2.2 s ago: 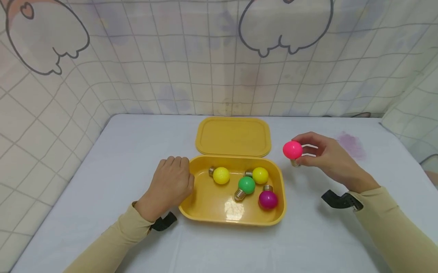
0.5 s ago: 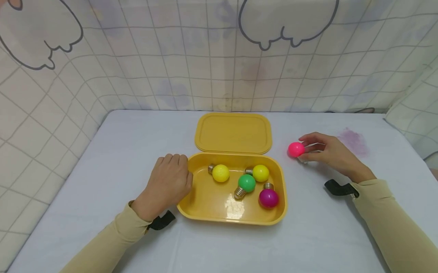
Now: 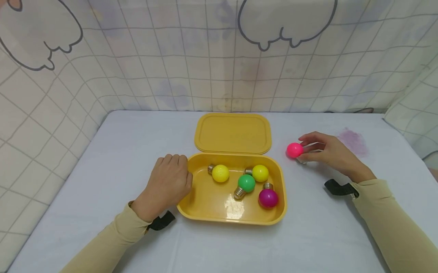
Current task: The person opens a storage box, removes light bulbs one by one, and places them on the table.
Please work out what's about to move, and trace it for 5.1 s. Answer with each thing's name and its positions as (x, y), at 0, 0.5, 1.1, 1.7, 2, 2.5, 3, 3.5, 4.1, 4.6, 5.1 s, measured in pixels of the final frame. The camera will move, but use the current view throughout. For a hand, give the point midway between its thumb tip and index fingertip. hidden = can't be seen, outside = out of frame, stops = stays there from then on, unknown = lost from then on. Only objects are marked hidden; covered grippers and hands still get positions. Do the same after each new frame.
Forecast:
green light bulb: (246, 185) (246, 185) (246, 185) (246, 185) (246, 185) (246, 185) (245, 186) (248, 200) (252, 213) stops
right hand: (294, 149) (299, 144) (289, 149) (261, 168) (248, 173) (236, 178) (236, 181) (236, 192) (239, 207) (241, 213) (242, 215)

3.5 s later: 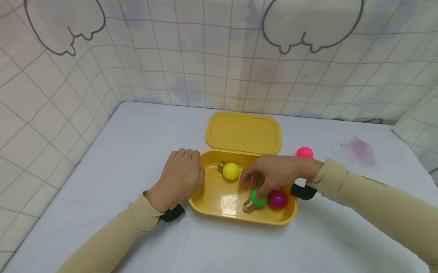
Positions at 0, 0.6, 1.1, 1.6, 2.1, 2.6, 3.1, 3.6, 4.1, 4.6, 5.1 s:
green light bulb: (257, 199) (261, 212) (260, 212) (261, 213) (261, 211) (265, 210) (271, 209) (284, 206) (297, 193) (314, 181) (326, 167)
right hand: (247, 191) (249, 205) (251, 211) (252, 213) (253, 209) (256, 205) (263, 203) (278, 198) (294, 185) (311, 173) (324, 159)

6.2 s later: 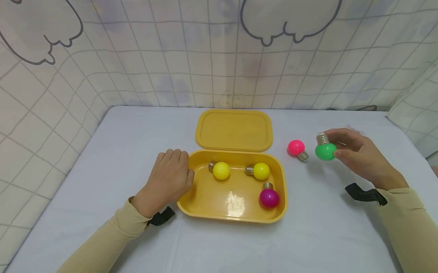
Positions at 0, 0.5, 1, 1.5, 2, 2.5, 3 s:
green light bulb: (325, 150) (322, 152) (321, 154) (321, 155) (318, 157) stops
right hand: (324, 144) (319, 145) (318, 147) (317, 148) (314, 149) (319, 146) (323, 144)

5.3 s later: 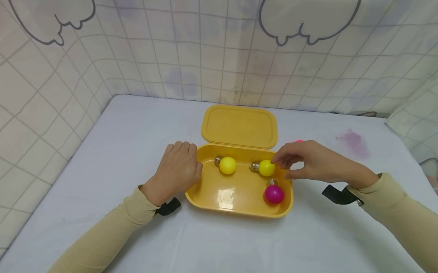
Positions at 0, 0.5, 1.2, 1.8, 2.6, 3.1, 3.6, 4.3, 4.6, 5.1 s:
purple light bulb: (274, 193) (274, 193) (273, 198) (271, 205) (264, 207) (259, 207) (258, 204) (262, 199) (265, 197) (269, 194)
right hand: (276, 170) (266, 177) (260, 187) (262, 198) (261, 202) (257, 203) (256, 200) (260, 195) (263, 193) (269, 189)

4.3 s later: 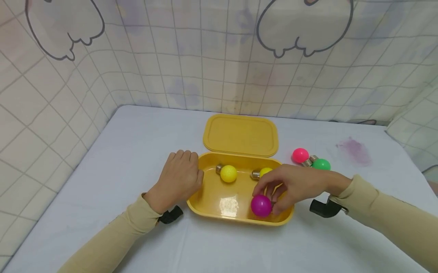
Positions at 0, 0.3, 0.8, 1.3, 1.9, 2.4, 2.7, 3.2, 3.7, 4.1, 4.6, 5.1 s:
purple light bulb: (262, 206) (265, 204) (270, 200) (279, 191) (302, 179) (322, 168) (329, 162) (340, 151) stops
right hand: (260, 201) (264, 199) (269, 195) (278, 187) (300, 176) (319, 167) (325, 161) (336, 151) stops

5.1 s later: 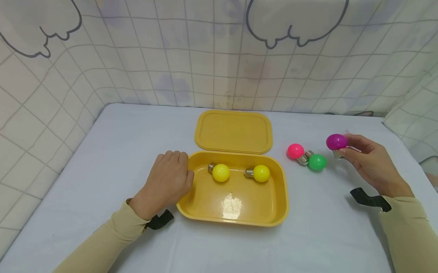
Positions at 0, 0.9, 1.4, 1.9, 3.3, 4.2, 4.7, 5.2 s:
purple light bulb: (337, 143) (331, 147) (326, 148) (324, 148) hidden (322, 150) stops
right hand: (334, 143) (328, 148) (323, 148) (322, 148) (306, 144) (261, 166) (253, 171) (250, 176)

